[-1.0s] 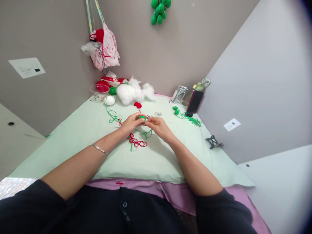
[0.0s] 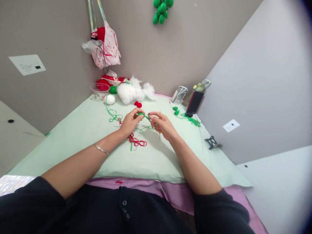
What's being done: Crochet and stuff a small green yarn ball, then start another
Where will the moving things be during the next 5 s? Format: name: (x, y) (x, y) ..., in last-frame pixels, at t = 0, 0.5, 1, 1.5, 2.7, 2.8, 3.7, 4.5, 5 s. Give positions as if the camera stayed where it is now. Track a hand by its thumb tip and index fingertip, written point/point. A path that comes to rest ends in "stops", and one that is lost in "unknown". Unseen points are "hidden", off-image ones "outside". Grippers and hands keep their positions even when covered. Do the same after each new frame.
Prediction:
yellow-handled crochet hook: (159, 131) (165, 131) (170, 131) (174, 131) (174, 131) (174, 131) (169, 126) (157, 131) (157, 129)
loose green yarn strand: (148, 126) (146, 129) (141, 127) (147, 130) stops
right hand: (149, 116)/(149, 117) (146, 123)/(151, 128) (159, 118)/(153, 115) (143, 123)/(141, 115) (145, 119)/(147, 121) (144, 120)/(147, 126) (165, 125)/(166, 124) (148, 122)/(146, 125) (148, 119)/(147, 123)

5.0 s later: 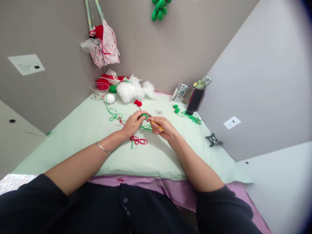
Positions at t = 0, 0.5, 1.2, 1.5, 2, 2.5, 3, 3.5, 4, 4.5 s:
small green crocheted ball: (144, 116) (145, 115) (144, 115) (144, 115) (144, 115) (143, 118) (139, 112) (144, 112) (145, 113) (142, 118)
yellow-handled crochet hook: (157, 127) (150, 125) (157, 135) (160, 127) (161, 127) (155, 132) (154, 143) (165, 130) stops
loose green yarn strand: (146, 128) (146, 128) (141, 126) (145, 129) (145, 129) (145, 129) (145, 129) (145, 129) (158, 110) (152, 119)
left hand: (146, 117)/(149, 115) (145, 115)/(146, 113) (146, 117)/(147, 113) (147, 116)/(147, 112) (147, 117)/(149, 113) (147, 118)/(148, 117) (142, 113)/(143, 109) (146, 111)/(142, 110) (151, 113)/(148, 112) (143, 121)/(144, 120)
right hand: (149, 117)/(147, 121) (143, 122)/(145, 124) (146, 130)/(143, 134) (149, 119)/(146, 123) (150, 118)/(147, 122) (146, 122)/(145, 125) (139, 135)/(135, 142) (154, 117)/(153, 112) (165, 106)/(161, 116) (152, 115)/(159, 129)

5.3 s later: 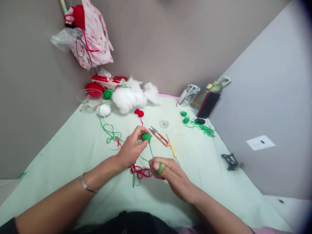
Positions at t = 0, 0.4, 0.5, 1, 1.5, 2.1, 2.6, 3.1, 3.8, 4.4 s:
small green crocheted ball: (146, 137) (151, 141) (151, 147) (143, 139) (135, 130) (110, 112) (140, 137) (137, 134) (152, 155) (160, 169)
yellow-handled crochet hook: (173, 150) (173, 150) (173, 150) (173, 150) (173, 150) (173, 150) (173, 150) (173, 150) (184, 146) (199, 174)
loose green yarn strand: (156, 164) (164, 173) (166, 163) (150, 167) (144, 153) (175, 205) (152, 195) (152, 197) (159, 215) (159, 215)
left hand: (147, 141)/(149, 136) (153, 148)/(153, 137) (157, 153)/(155, 141) (149, 142)/(144, 132) (140, 132)/(137, 123) (111, 111)/(108, 108) (145, 142)/(141, 131) (143, 137)/(142, 129) (155, 153)/(157, 151) (167, 168)/(168, 163)
right hand: (151, 164)/(161, 177) (172, 172)/(171, 176) (175, 146)/(171, 151) (172, 148)/(170, 138) (141, 170)/(133, 157) outside (144, 156)/(139, 156) (154, 196)/(146, 197) (181, 148)/(178, 148) (199, 172)/(191, 166)

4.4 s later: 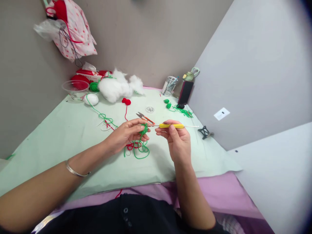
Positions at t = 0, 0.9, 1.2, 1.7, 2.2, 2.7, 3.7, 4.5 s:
small green crocheted ball: (144, 129) (146, 134) (146, 134) (148, 135) (149, 136) (153, 139) (152, 140) (145, 139)
yellow-handled crochet hook: (172, 126) (177, 135) (177, 135) (172, 136) (172, 135) (162, 145) (168, 142) (161, 147)
loose green yarn strand: (141, 149) (141, 149) (141, 149) (141, 149) (141, 149) (141, 149) (134, 128) (138, 132)
left hand: (148, 127)/(150, 126) (152, 132)/(153, 132) (151, 133)/(154, 133) (153, 134)/(154, 130) (154, 134)/(156, 134) (154, 133)/(152, 135) (136, 131)/(138, 134) (146, 140)/(151, 123)
right hand: (171, 124)/(166, 123) (172, 134)/(168, 132) (171, 134)/(168, 132) (167, 135)/(163, 132) (169, 133)/(161, 129) (150, 144)/(149, 133) (155, 138)/(154, 132) (152, 137)/(148, 130)

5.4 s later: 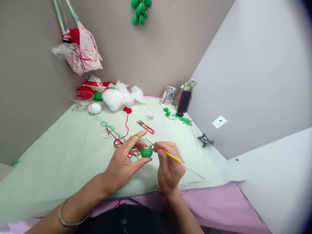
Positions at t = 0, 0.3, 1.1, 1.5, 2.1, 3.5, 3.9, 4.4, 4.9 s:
small green crocheted ball: (146, 152) (145, 153) (146, 155) (147, 158) (147, 158) (146, 158) (150, 158) (145, 162) (148, 164)
yellow-handled crochet hook: (172, 157) (167, 143) (173, 150) (172, 158) (174, 149) (177, 166) (166, 196) (184, 161) (176, 159)
loose green yarn strand: (144, 140) (146, 143) (140, 139) (141, 140) (143, 141) (144, 145) (144, 145) (144, 146) (145, 150)
left hand: (149, 155)/(147, 133) (145, 155)/(154, 142) (150, 160)/(145, 132) (151, 163)/(145, 127) (150, 163)/(148, 132) (150, 162)/(150, 136) (152, 160)/(149, 137) (149, 166)/(151, 137) (151, 168)/(153, 144)
right hand: (158, 148)/(154, 143) (158, 144)/(153, 148) (161, 148)/(154, 147) (157, 154)/(152, 152) (165, 147)/(159, 150) (159, 161)/(152, 160) (157, 168)/(149, 164) (169, 159)/(164, 158) (163, 159)/(157, 160)

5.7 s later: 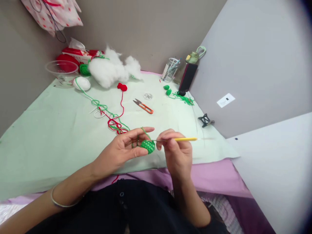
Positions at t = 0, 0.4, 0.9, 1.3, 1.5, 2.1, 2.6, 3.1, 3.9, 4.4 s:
small green crocheted ball: (148, 146) (145, 145) (144, 145) (145, 143) (147, 142) (143, 143) (143, 142) (143, 142) (142, 144) (141, 145)
yellow-handled crochet hook: (183, 139) (179, 134) (181, 136) (181, 153) (165, 173) (189, 141) (180, 138) (182, 142) (182, 136) (180, 137)
loose green yarn strand: (145, 133) (144, 133) (143, 133) (144, 132) (143, 132) (143, 131) (140, 129) stops
left hand: (149, 148)/(154, 128) (151, 151)/(154, 128) (148, 150)/(153, 128) (152, 149)/(151, 126) (151, 146)/(152, 127) (148, 148)/(151, 125) (144, 142)/(148, 125) (143, 142)/(148, 130) (143, 145)/(148, 135) (140, 143)/(148, 135)
right hand: (169, 138)/(162, 139) (168, 135)/(162, 138) (165, 138)/(158, 140) (160, 146)/(153, 144) (153, 150)/(146, 146) (172, 138)/(167, 139) (164, 135)/(158, 134) (165, 135)/(158, 133) (167, 135)/(159, 136) (165, 136)/(158, 138)

